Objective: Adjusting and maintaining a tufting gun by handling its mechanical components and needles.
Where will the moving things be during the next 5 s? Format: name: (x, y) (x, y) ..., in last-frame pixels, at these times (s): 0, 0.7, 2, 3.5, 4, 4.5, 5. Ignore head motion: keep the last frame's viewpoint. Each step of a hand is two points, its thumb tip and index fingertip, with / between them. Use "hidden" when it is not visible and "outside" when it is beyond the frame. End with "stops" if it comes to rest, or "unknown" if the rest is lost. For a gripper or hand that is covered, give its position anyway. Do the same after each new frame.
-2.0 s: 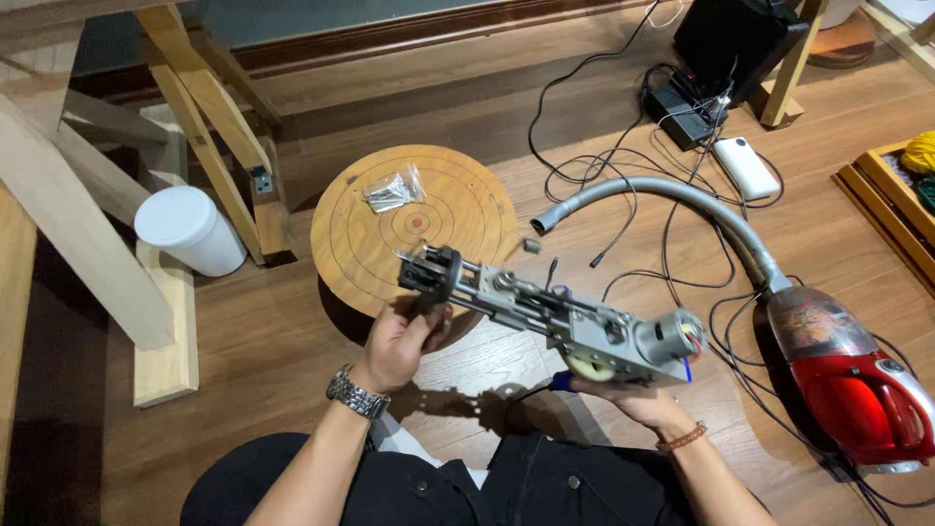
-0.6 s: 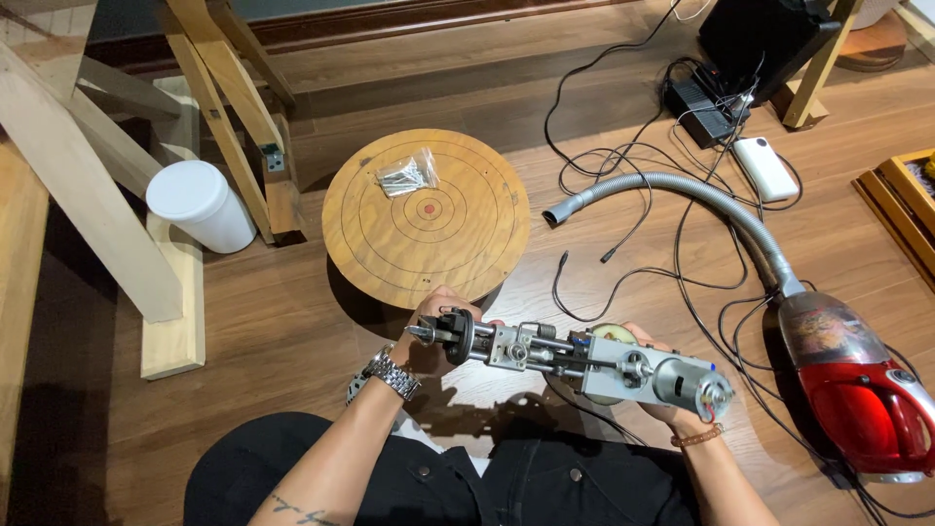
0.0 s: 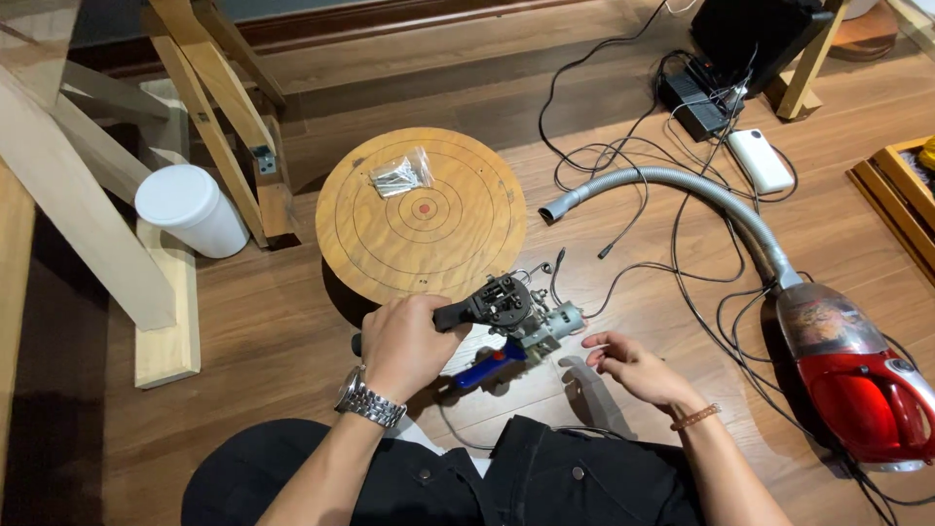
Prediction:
tufting gun: (511, 324) (527, 327) (542, 326) stops
small hex key: hidden (624, 345) hidden hidden hidden hidden (542, 334)
left hand: (467, 323)/(449, 342) (488, 334)/(477, 338) (530, 325)/(534, 310) (533, 307)/(536, 316) (525, 314)/(540, 308) (529, 329)/(536, 311) (528, 328)/(537, 311)
right hand: (601, 366)/(584, 344) (639, 324)/(628, 314) (551, 354)/(545, 345) (548, 343)/(544, 346) (550, 327)/(551, 333) (549, 336)/(556, 338) (543, 346)/(552, 353)

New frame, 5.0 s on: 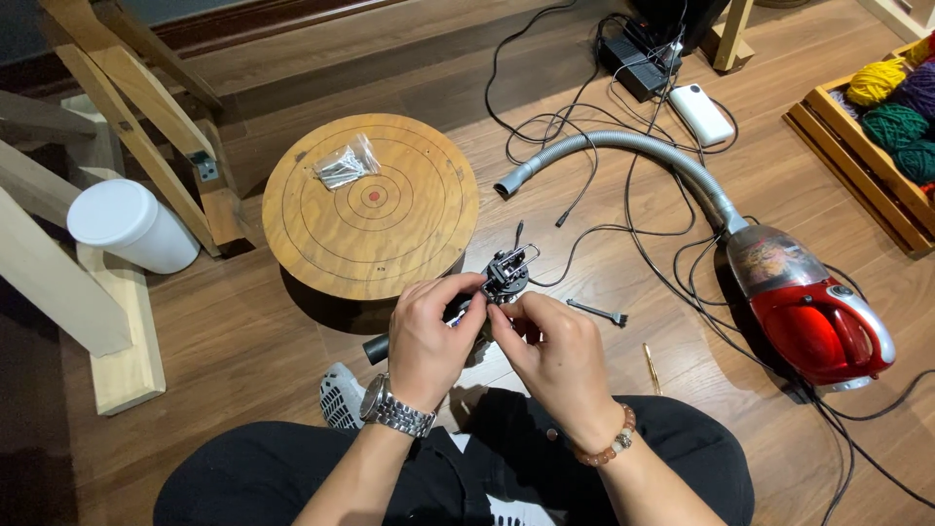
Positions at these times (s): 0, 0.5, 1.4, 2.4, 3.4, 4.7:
small hex key: (491, 301) (490, 301) (483, 268) (485, 269) hidden hidden
left hand: (478, 298)/(485, 280) (483, 295)/(487, 279) (491, 285)/(487, 288) (494, 285)/(490, 288) (495, 286)/(491, 290) (506, 289)/(491, 284)
right hand: (493, 312)/(503, 319) (495, 316)/(505, 325) (514, 283)/(499, 268) stops

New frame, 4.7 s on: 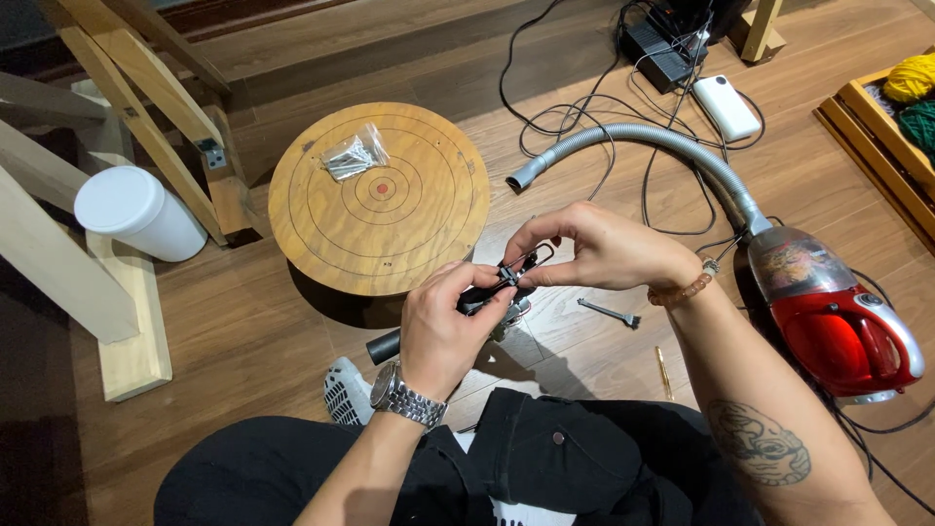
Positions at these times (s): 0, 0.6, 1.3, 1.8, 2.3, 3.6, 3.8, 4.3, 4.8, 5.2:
left hand: (511, 292)/(495, 287) (509, 291)/(495, 289) (507, 291)/(493, 289) (511, 289)/(497, 288) (510, 293)/(501, 283) (508, 289)/(491, 276) (507, 292)/(491, 274) (473, 286)/(475, 280) (495, 279)/(498, 308) (496, 305)/(492, 297)

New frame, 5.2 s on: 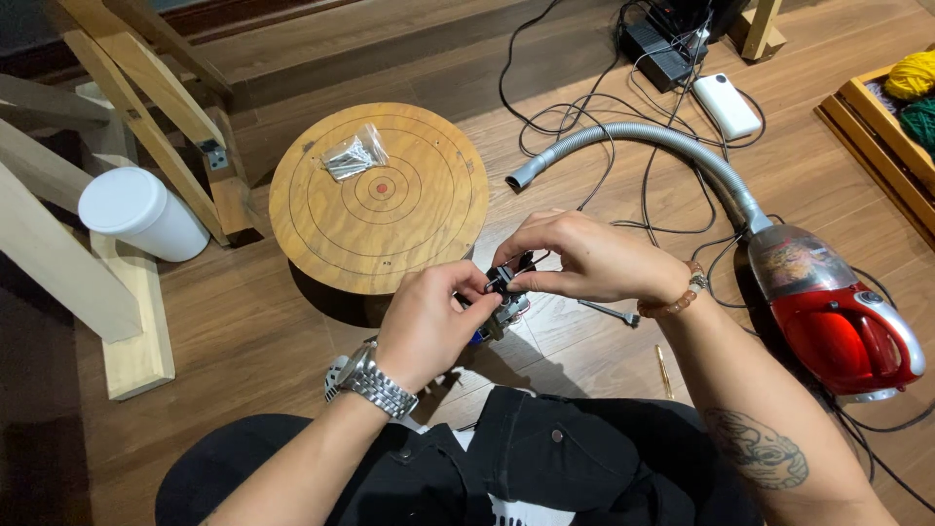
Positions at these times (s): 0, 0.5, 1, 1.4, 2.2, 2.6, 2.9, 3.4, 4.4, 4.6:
tufting gun: (503, 301) (502, 300) (502, 299) (501, 299) (498, 299) (499, 299) (500, 299) (498, 286) stops
small hex key: hidden hidden hidden hidden (481, 277) (477, 277) (482, 297) hidden hidden hidden
left hand: (495, 303)/(491, 295) (489, 299)/(485, 296) (491, 293)/(482, 295) (491, 305)/(485, 284) (479, 289)/(478, 291) (487, 287)/(483, 270) (479, 278)/(487, 270) (505, 287)/(497, 262) (513, 280)/(503, 259) (511, 280)/(505, 258)
right hand: (510, 290)/(507, 276) (509, 291)/(508, 275) (509, 288)/(506, 272) (510, 285)/(504, 268) (511, 289)/(498, 265) (509, 290)/(500, 266) (511, 289)/(502, 263) (517, 284)/(504, 260) (528, 270)/(524, 257) (530, 270)/(522, 255)

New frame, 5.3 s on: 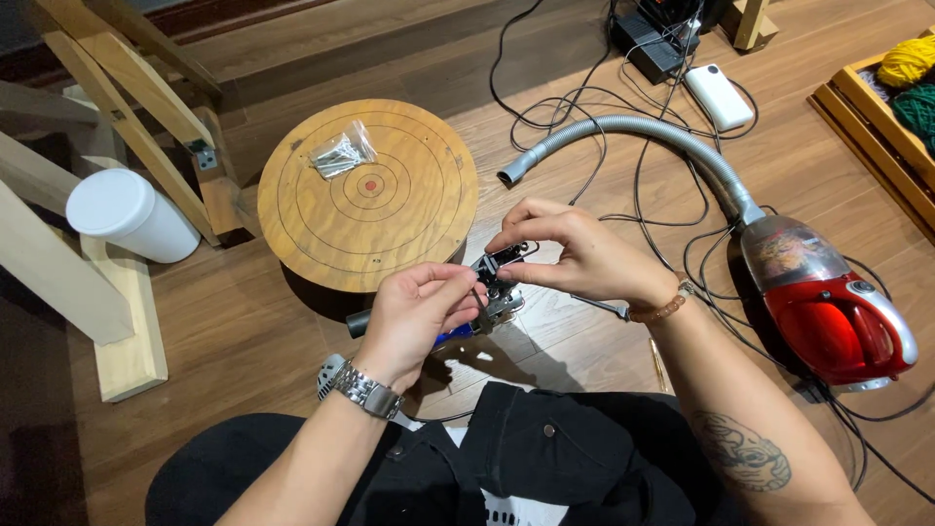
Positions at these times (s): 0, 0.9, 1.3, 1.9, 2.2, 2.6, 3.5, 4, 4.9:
small hex key: (481, 297) hidden hidden hidden (478, 284) stops
left hand: (472, 275)/(471, 273) (469, 264)/(472, 277) (473, 291)/(474, 271) (468, 285)/(481, 281) (469, 283)/(478, 271) (483, 274)/(489, 295) (500, 282)/(491, 306) (498, 290)/(490, 297) (493, 291)/(487, 290)
right hand: (500, 276)/(490, 256) (483, 284)/(478, 268) stops

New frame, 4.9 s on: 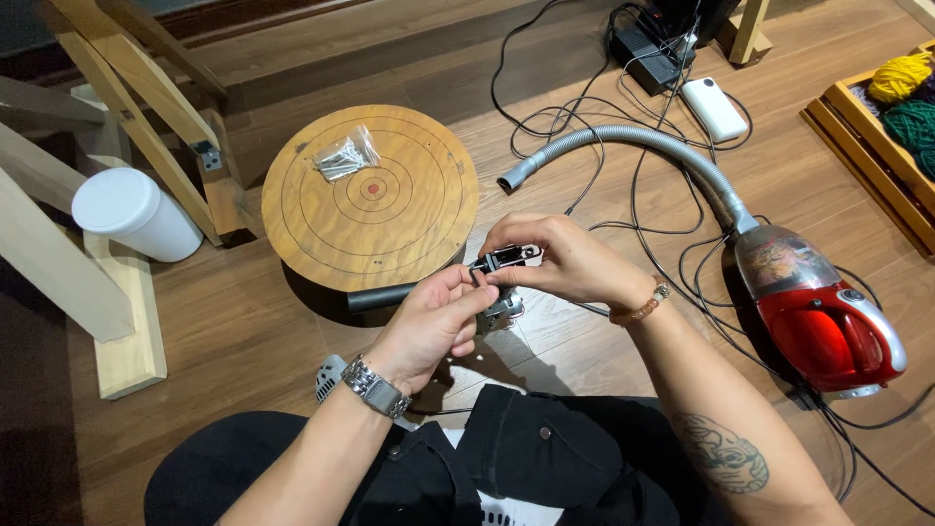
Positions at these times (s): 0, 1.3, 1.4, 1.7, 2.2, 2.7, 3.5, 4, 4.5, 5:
tufting gun: (500, 291) (487, 297) (491, 297) (481, 299) stops
small hex key: (475, 279) (465, 292) (464, 282) (475, 235) (490, 171) (425, 141) (355, 137) (334, 115) hidden hidden
clear plastic bag of metal tools: (345, 155) (345, 155) (345, 155) (345, 155) (353, 148) (353, 160) (338, 165) (322, 161) (253, 169) (195, 200)
left hand: (495, 291)/(489, 290) (465, 297)/(471, 278) (475, 298)/(478, 273) (502, 290)/(495, 257) (383, 169)/(340, 119) (377, 174)/(364, 151) (350, 136)/(349, 131) (336, 136)/(335, 137) (274, 131)/(273, 141) (213, 160)/(218, 144)
right hand: (488, 284)/(477, 261) (494, 289)/(481, 232) (495, 288)/(486, 228) (506, 269)/(494, 260) (510, 146)/(507, 147) (433, 128)/(437, 129) (360, 130)/(365, 128) (337, 98)/(343, 97) (288, 167)/(294, 154) (254, 177)/(242, 153)

